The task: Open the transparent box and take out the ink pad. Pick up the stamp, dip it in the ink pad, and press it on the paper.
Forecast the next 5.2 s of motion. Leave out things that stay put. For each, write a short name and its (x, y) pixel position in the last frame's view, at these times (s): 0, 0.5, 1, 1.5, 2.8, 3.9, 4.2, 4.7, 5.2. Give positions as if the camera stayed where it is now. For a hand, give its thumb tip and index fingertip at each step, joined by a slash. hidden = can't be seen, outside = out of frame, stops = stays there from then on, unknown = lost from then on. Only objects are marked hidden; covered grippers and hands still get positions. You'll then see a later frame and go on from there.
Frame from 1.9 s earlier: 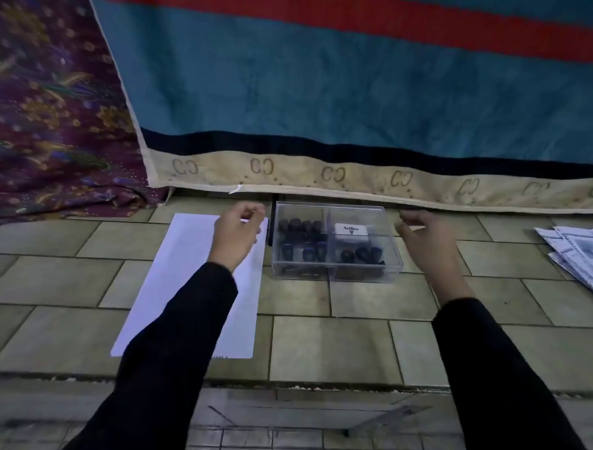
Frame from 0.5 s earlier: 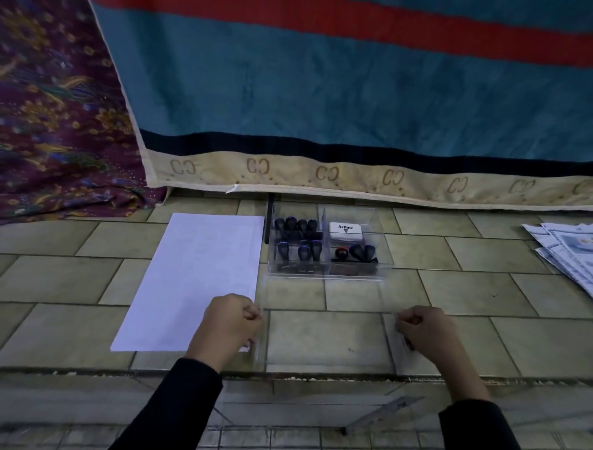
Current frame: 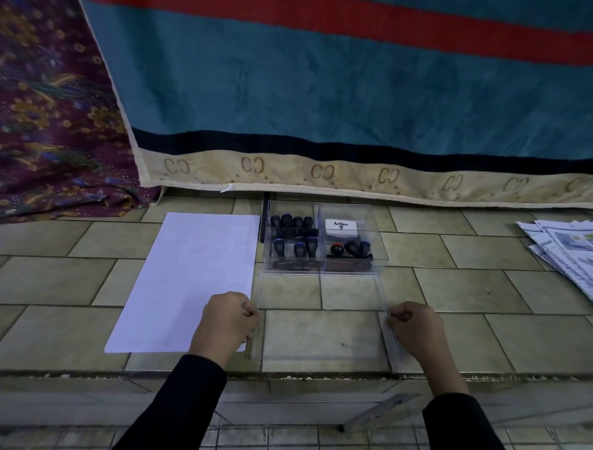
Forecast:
Artline ink pad: (341, 228) (341, 228) (335, 228) (339, 201) (278, 307) stops
red-topped stamp: (337, 253) (337, 253) (337, 253) (337, 253) (337, 253) (337, 253) (337, 251) (336, 246) (333, 233)
left hand: (251, 315)/(254, 320) (244, 270)/(246, 260) (244, 276)/(251, 267) (243, 275)/(252, 267) (276, 326)/(268, 291) (280, 328)/(263, 264) (273, 310)/(260, 263) (277, 322)/(262, 263) (277, 325)/(264, 266)
right hand: (391, 321)/(390, 316) (361, 222)/(358, 215) (339, 222)/(347, 221) (342, 198)/(350, 191) (277, 308)/(282, 290) (304, 279)/(294, 270) (316, 252)/(309, 248) (338, 243)/(336, 242) (325, 235)/(329, 221)

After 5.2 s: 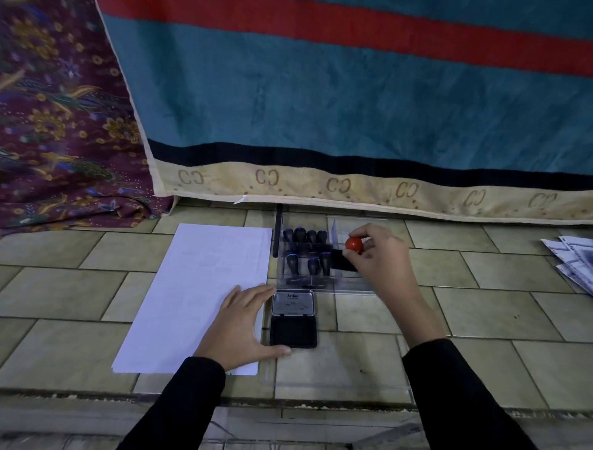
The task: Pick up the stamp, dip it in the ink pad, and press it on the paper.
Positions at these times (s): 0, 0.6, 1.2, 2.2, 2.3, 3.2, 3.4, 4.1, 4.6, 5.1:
red-topped stamp: (351, 251) (292, 317) (290, 319) (291, 323) (289, 323) (229, 349) (227, 353) (228, 353) (227, 352) (273, 273)
left hand: (292, 348)/(278, 284) (292, 350)/(277, 283) (292, 352)/(277, 284) (167, 281)/(177, 270) (159, 288)/(171, 277) (163, 304)/(165, 290) (163, 304)/(165, 290) (164, 301)/(163, 286) (201, 301)/(206, 287) (202, 302)/(206, 288)
right hand: (343, 253)/(347, 239) (287, 314)/(281, 294) (283, 314)/(278, 295) (284, 318)/(281, 292) (283, 318)/(278, 294) (224, 344)/(219, 324) (223, 347)/(218, 329) (223, 346)/(221, 335) (225, 347)/(223, 338) (281, 267)/(286, 249)

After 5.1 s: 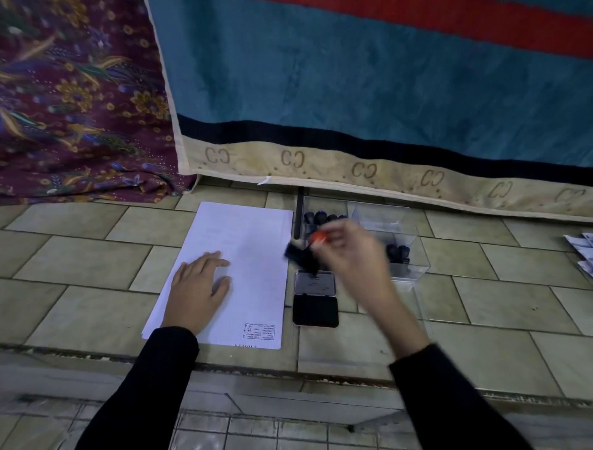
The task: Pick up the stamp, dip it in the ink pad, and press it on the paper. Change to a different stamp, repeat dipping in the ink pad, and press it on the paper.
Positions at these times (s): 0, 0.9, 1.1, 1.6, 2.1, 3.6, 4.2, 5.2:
red-topped stamp: (310, 249) (375, 225) stops
purple-topped stamp: (393, 253) (393, 253) (393, 253) (389, 249) (353, 257) (319, 297) (305, 294) (257, 310)
left hand: (225, 278)/(229, 265) (225, 281)/(228, 267) (224, 280)/(227, 265) (277, 287)/(270, 263) (311, 328)/(301, 274) (310, 326)/(300, 274) (231, 264)/(242, 252) (220, 273)/(224, 259)
right hand: (311, 246)/(316, 229) (373, 214)/(379, 213) (385, 211)/(380, 211) (386, 250)/(393, 247) (340, 257)/(346, 244) (313, 305)/(313, 291) (298, 301)/(298, 279) (252, 310)/(251, 293)

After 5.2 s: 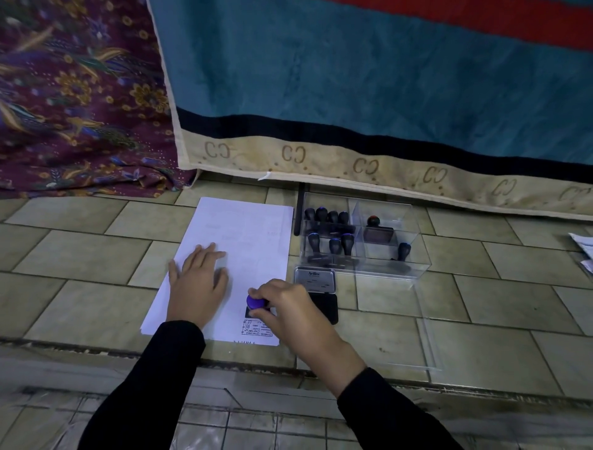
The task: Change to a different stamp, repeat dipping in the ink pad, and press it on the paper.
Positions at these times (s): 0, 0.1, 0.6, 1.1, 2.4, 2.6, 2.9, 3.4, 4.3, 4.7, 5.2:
purple-topped stamp: (256, 306) (256, 304) (256, 306) (401, 195) (393, 222) stops
blue-topped stamp: (403, 252) (403, 252) (403, 252) (403, 252) (401, 255) (400, 254) (399, 251) (398, 246) (321, 297) (319, 299) (316, 299)
left hand: (219, 269)/(223, 255) (220, 269)/(223, 255) (220, 269)/(222, 255) (220, 270)/(222, 256) (221, 270)/(223, 255) (222, 270)/(225, 255) (223, 263)/(224, 252) (265, 270)/(261, 253) (309, 324)/(299, 270) stops
right hand: (251, 306)/(250, 289) (252, 304)/(249, 288) (254, 306)/(251, 289) (400, 193)/(403, 185) (403, 247)/(405, 237) (406, 245)/(402, 232) (407, 246)/(403, 230) (398, 243)/(396, 231) (313, 299)/(310, 282) stops

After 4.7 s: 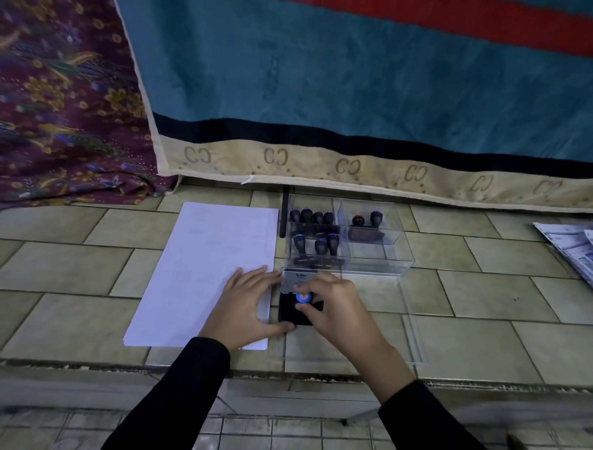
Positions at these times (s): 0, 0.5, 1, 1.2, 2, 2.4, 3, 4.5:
blue-topped stamp: (303, 302) (301, 301) (303, 300) (275, 299) (247, 302) (247, 300) (310, 224) (368, 217)
left hand: (296, 325)/(285, 273) (296, 327)/(285, 274) (245, 266)/(256, 255) (215, 273)/(225, 260) (213, 278)/(221, 262) stops
right hand: (296, 302)/(294, 286) (296, 303)/(291, 284) (299, 304)/(294, 283) (274, 299)/(270, 277) (246, 299)/(241, 285) (249, 295)/(248, 294) (306, 227)/(311, 212) (300, 236)/(303, 235)

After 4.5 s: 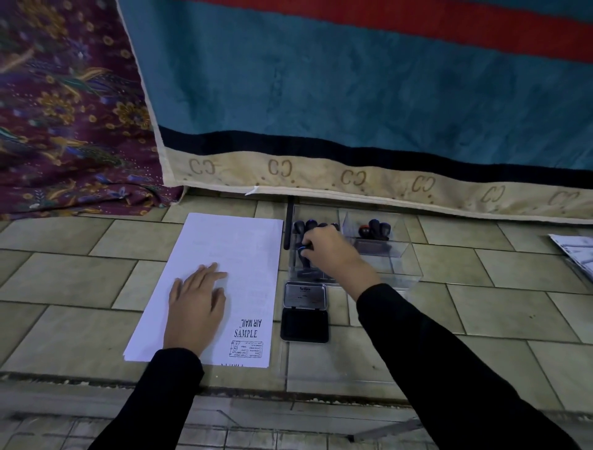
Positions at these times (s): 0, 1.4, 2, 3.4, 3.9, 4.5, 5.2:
blue-topped stamp: (304, 255) (309, 314) (309, 319) (255, 307) (254, 312) (374, 235) (380, 260)
left hand: (216, 291)/(225, 275) (303, 345)/(290, 281) (305, 344)/(290, 281) (204, 283)/(207, 267) (205, 284)/(208, 267) (205, 283)/(207, 268) (201, 282)/(210, 266)
right hand: (304, 248)/(307, 247) (301, 315)/(304, 305) (301, 322)/(308, 314) (255, 305)/(256, 303) (257, 308)/(254, 309) (371, 234)/(376, 222) (382, 252)/(379, 244)

